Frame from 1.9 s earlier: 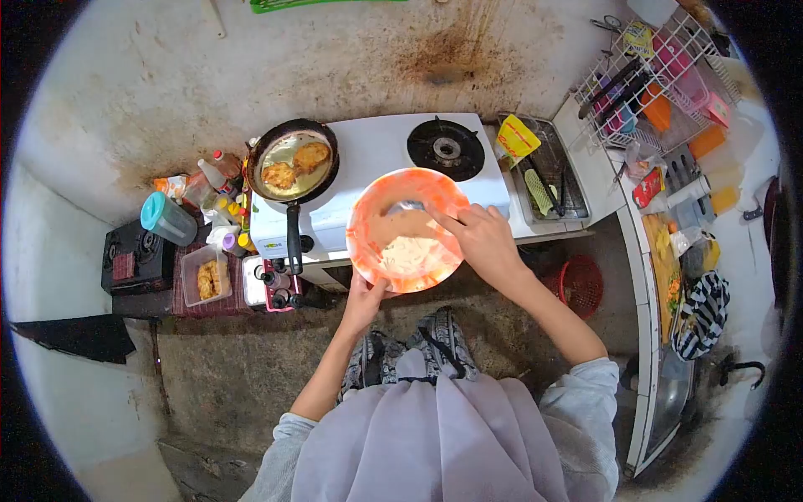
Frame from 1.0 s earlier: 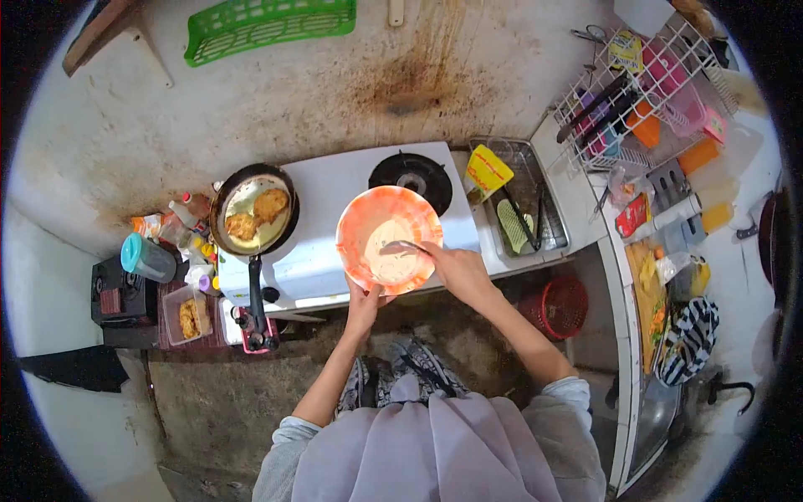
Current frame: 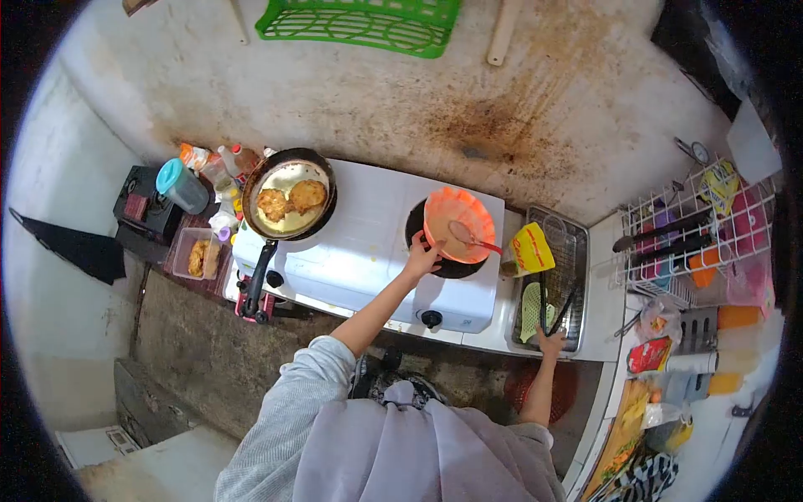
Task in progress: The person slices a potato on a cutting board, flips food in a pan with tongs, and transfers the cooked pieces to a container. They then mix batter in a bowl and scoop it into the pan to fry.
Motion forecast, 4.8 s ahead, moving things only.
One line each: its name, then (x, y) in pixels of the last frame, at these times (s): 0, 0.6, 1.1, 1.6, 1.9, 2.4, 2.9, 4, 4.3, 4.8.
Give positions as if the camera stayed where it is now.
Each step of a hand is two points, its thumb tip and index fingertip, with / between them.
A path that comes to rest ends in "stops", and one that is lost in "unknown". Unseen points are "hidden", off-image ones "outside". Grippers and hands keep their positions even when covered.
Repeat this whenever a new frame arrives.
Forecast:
black-handled metal tongs: (553, 305) (559, 304) (523, 301) (294, 289) (274, 240) (275, 227) (277, 231) (265, 240) (263, 235) (257, 223)
golden fritter: (272, 205) (272, 205) (272, 205) (272, 205) (272, 205) (272, 205) (259, 202) (215, 223) (201, 220) (201, 220)
left hand: (445, 241)/(424, 231) (377, 334)/(377, 318) (314, 344)/(315, 316) (273, 354)/(293, 313) (241, 309)/(244, 280) (241, 316)/(240, 290) (241, 321)/(243, 296) (225, 319)/(227, 300) (219, 315)/(223, 299) (231, 317)/(238, 304)
right hand: (534, 326)/(569, 331) (545, 323)/(565, 330) (477, 365)/(504, 355) (280, 360)/(298, 333) (278, 305)/(301, 287) (287, 228)/(318, 254) (289, 241)/(316, 253) (295, 268)/(293, 240) (290, 259)/(293, 229) (275, 242)/(285, 225)

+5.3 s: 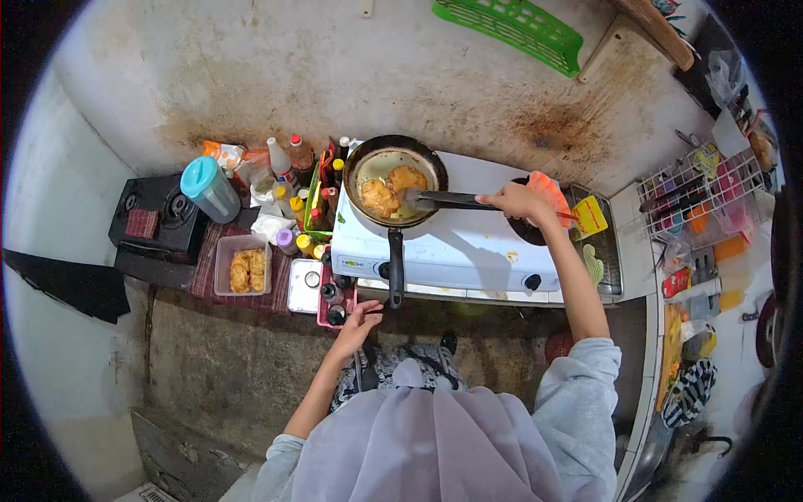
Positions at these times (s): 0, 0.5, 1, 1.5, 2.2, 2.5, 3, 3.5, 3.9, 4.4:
black-handled metal tongs: (452, 201) (442, 208) (445, 206) (452, 209) (453, 217) (467, 223) (626, 264) (617, 296) (632, 300) (589, 236)
golden fritter: (378, 197) (378, 197) (379, 181) (386, 176) (398, 174) (413, 168) (610, 207) (599, 265) stops
left hand: (377, 318)/(377, 302) (378, 316)/(377, 301) (379, 315)/(378, 302) (380, 315)/(379, 301) (379, 312)/(366, 292) (400, 296)/(385, 273) (522, 323)/(520, 305) (540, 329)/(538, 316) (533, 328)/(529, 316) (435, 316)/(424, 300)
right hand: (479, 199)/(505, 213) (468, 210)/(493, 223) (478, 229)/(486, 220) (483, 239)/(489, 232) (487, 254)/(487, 251) (496, 264)/(490, 262) (631, 306)/(621, 305) (622, 321)/(616, 328) (637, 317)/(640, 323) (615, 278)/(611, 277)

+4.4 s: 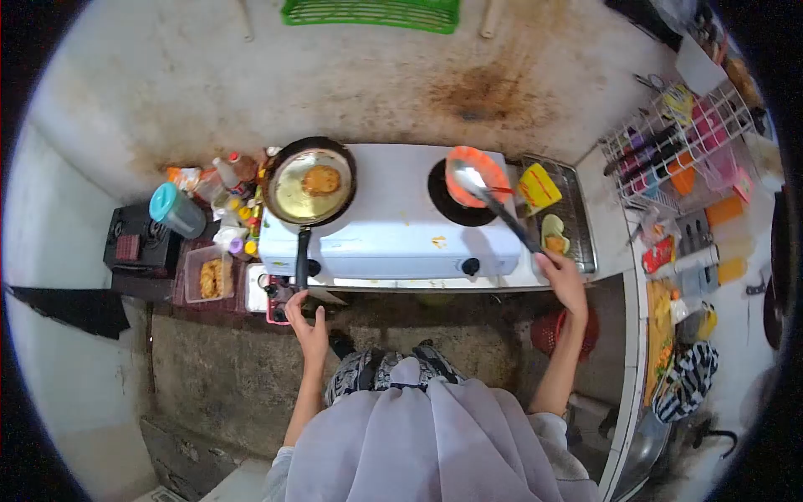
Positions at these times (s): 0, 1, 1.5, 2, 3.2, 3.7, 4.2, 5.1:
black-handled metal tongs: (498, 210) (337, 178) (322, 194) (334, 195) (309, 193) (338, 185) (341, 191) (352, 202)
golden fritter: (320, 181) (295, 188) (271, 199) (275, 201) (276, 198) (279, 197) (277, 195) (297, 178)
left hand: (320, 309)/(307, 294) (252, 303)/(244, 290) (248, 304)/(241, 291) (250, 308)/(243, 294) (249, 308)/(244, 294) (249, 309)/(243, 296) (249, 309)/(243, 296) (270, 313)/(264, 299)
right hand: (536, 258)/(540, 256) (361, 178)/(392, 184) (358, 212)/(363, 183) (365, 209)/(365, 183) (329, 206)/(342, 185) (358, 180)/(397, 187) (363, 198)/(387, 203) (382, 231)/(392, 234)

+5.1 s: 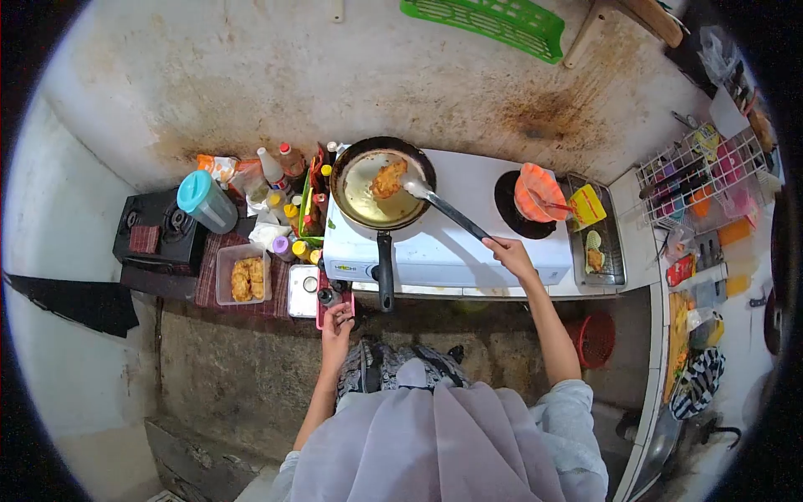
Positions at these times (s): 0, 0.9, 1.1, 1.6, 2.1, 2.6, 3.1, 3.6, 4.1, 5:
orange plastic bowl: (541, 193) (541, 193) (541, 193) (541, 193) (541, 193) (541, 193) (541, 193) (540, 193) (559, 198) (470, 285)
red-handled spoon: (550, 205) (550, 205) (550, 205) (550, 205) (550, 205) (550, 205) (550, 205) (550, 205) (550, 205) (473, 259)
black-handled metal tongs: (449, 211) (496, 214) (565, 220) (632, 287) (608, 289) (624, 300) (600, 225) (615, 271) (607, 264) (609, 263)
golden fritter: (389, 179) (444, 151) (528, 145) (629, 242) (599, 251) stops
left hand: (351, 323)/(344, 308) (384, 318)/(363, 299) (383, 310)/(368, 297) (389, 303)/(372, 299) (397, 323)/(377, 322) (380, 325)/(365, 322) (507, 310)/(503, 298) (534, 203)/(518, 199) (548, 217)/(540, 209) (467, 332)/(440, 320)
right hand: (484, 242)/(485, 245) (527, 257)/(516, 264) (587, 265)/(574, 272) (635, 315)/(625, 317) (616, 313)/(607, 321) (628, 319)/(628, 324) (603, 265)/(601, 262) (614, 291)/(622, 292) (608, 280)/(614, 286) (525, 281)/(515, 267)

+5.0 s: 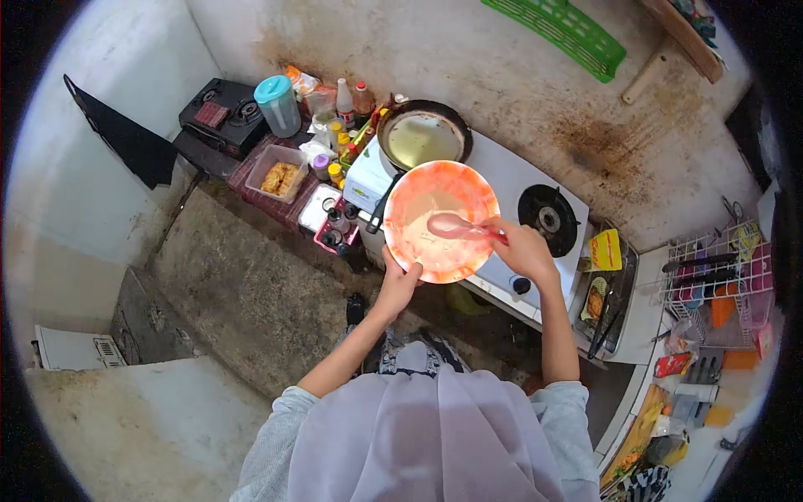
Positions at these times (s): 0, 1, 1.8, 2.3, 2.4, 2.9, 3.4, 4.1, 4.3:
orange plastic bowl: (440, 221) (375, 146) (387, 130) (365, 104) (339, 102) (287, 140) (287, 148) (343, 134) (355, 137)
red-handled spoon: (469, 230) (424, 156) (394, 169) (422, 121) (435, 124) (440, 167) (441, 149) (394, 138) (380, 152)
left hand: (420, 263)/(402, 243) (343, 187)/(336, 164) (371, 168)/(356, 145) (353, 137)/(343, 125) (336, 135)/(331, 128) (287, 174)/(278, 170) (287, 183)/(278, 178) (327, 173)/(318, 158) (332, 174)/(324, 156)
right hand: (492, 241)/(490, 227) (436, 169)/(419, 140) (383, 161)/(384, 153) (421, 116)/(413, 115) (434, 115)/(425, 118) (437, 163)/(444, 164) (438, 163)/(437, 151) (392, 139)/(392, 128) (384, 160)/(371, 138)

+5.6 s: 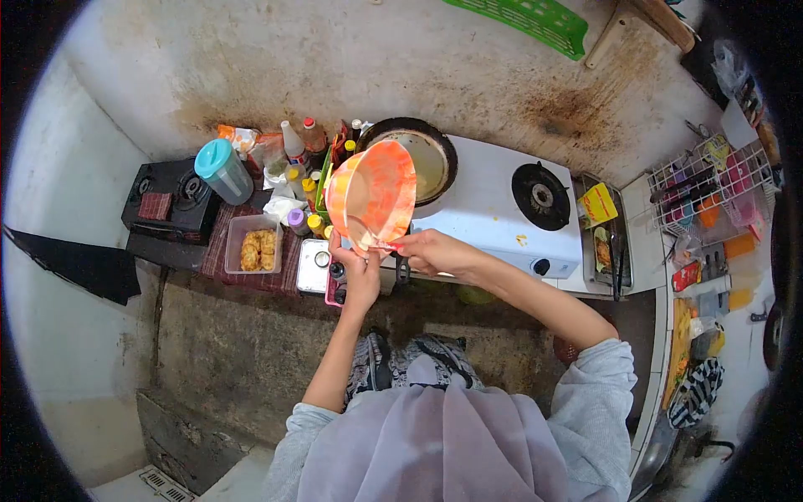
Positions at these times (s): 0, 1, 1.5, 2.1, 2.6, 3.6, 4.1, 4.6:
orange plastic bowl: (371, 197) (321, 192) (278, 233) (293, 223) (347, 198) (367, 186) (360, 181) (376, 180)
red-handled spoon: (376, 243) (415, 170) (420, 176) (420, 156) (388, 174) (367, 206) (393, 162) (410, 165)
left hand: (372, 252)/(342, 236) (331, 233)/(320, 227) (291, 268)/(278, 259) (302, 262)/(290, 252) (345, 246)/(324, 231) (356, 243)/(338, 216) (350, 240)/(327, 211) (359, 240)/(333, 207)
right hand: (400, 249)/(390, 258) (438, 175)/(441, 185) (433, 184)/(437, 185) (437, 180)/(437, 173) (412, 187)/(407, 174) (414, 226)/(389, 200) (435, 197)/(409, 170) (448, 199)/(426, 170)

